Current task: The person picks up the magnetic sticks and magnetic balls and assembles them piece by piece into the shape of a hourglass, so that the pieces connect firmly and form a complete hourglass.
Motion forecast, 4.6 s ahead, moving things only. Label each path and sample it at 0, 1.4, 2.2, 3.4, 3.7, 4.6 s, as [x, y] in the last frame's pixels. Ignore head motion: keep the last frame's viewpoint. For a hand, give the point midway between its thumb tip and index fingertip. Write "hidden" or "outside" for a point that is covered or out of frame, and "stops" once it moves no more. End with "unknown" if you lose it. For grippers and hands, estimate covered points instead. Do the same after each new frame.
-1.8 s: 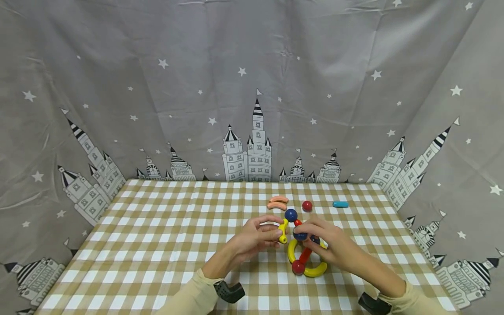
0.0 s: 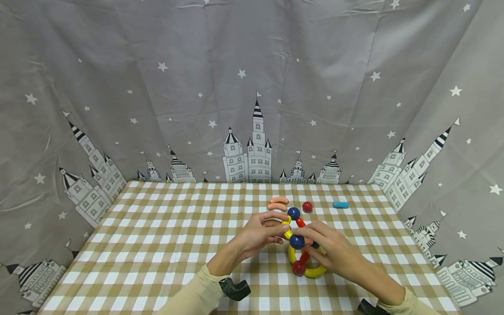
short light blue magnetic stick: [340, 205] [341, 204] [341, 208] [334, 216] [328, 223] [317, 234]
right hand: [288, 241] [327, 202] [327, 206] [322, 214] [317, 220] [308, 231]

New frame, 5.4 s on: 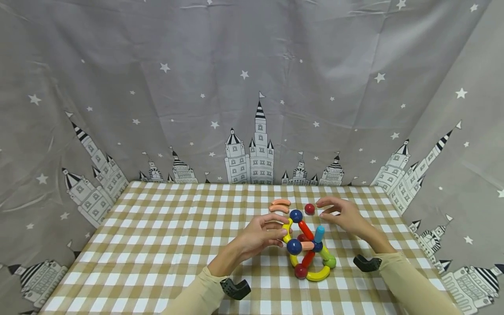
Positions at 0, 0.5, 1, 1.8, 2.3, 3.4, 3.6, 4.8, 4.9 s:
magnetic stick and ball structure: [306, 247] [306, 247] [306, 248] [306, 247] [306, 247] [307, 247] [306, 247] [260, 238] [258, 237]
dark blue magnetic ball: [294, 247] [294, 247] [294, 247] [294, 247] [294, 247] [294, 247] [293, 248] [241, 237] [239, 237]
short light blue magnetic stick: [319, 234] [319, 234] [319, 234] [319, 234] [319, 234] [319, 234] [318, 236] [267, 225] [265, 223]
red magnetic ball: [310, 209] [310, 209] [314, 210] [324, 222] [323, 224] [323, 224] [322, 224] [267, 211] [265, 211]
left hand: [278, 226] [278, 227] [278, 227] [278, 226] [278, 226] [277, 227] [277, 226] [227, 220] [225, 220]
right hand: [309, 209] [298, 209] [302, 210] [313, 222] [314, 223] [317, 258] [316, 258] [271, 246] [269, 246]

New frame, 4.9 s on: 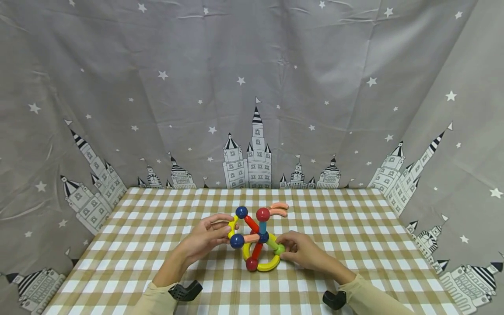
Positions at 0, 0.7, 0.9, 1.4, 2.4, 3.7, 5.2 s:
curved peach magnetic stick: [278, 212] [278, 212] [277, 211] [277, 212] [280, 218] [296, 216] [268, 192]
right hand: [268, 249] [271, 222] [271, 216] [267, 211] [269, 218] [282, 212] [254, 190]

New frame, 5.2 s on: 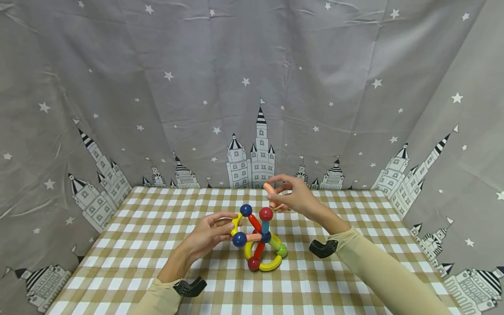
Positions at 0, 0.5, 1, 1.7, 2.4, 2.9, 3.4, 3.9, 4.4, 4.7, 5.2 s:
dark blue magnetic ball: [239, 239] [240, 238] [240, 236] [243, 234] [244, 233] [247, 232] stops
red magnetic ball: [266, 214] [266, 214] [274, 215] [280, 216] stops
curved peach magnetic stick: [272, 192] [272, 193] [273, 196] [273, 202] [270, 205] stops
left hand: [227, 220] [228, 219] [229, 216] [233, 213] stops
right hand: [258, 190] [258, 192] [261, 195] [261, 199] [260, 203] [261, 202] [263, 199] [270, 194] [270, 197] [268, 202] [274, 203]

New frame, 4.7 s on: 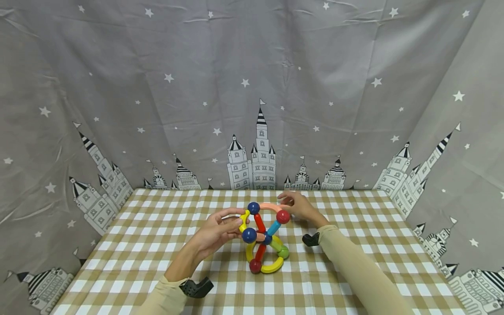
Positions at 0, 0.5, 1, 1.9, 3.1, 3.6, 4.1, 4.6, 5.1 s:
curved peach magnetic stick: [285, 207] [286, 206] [295, 202] [304, 204] [299, 228] [292, 233] [281, 235] [276, 233] [275, 232]
right hand: [269, 203] [275, 204] [282, 202] [291, 201] [286, 224] [282, 228] [271, 229] [267, 227] [267, 228]

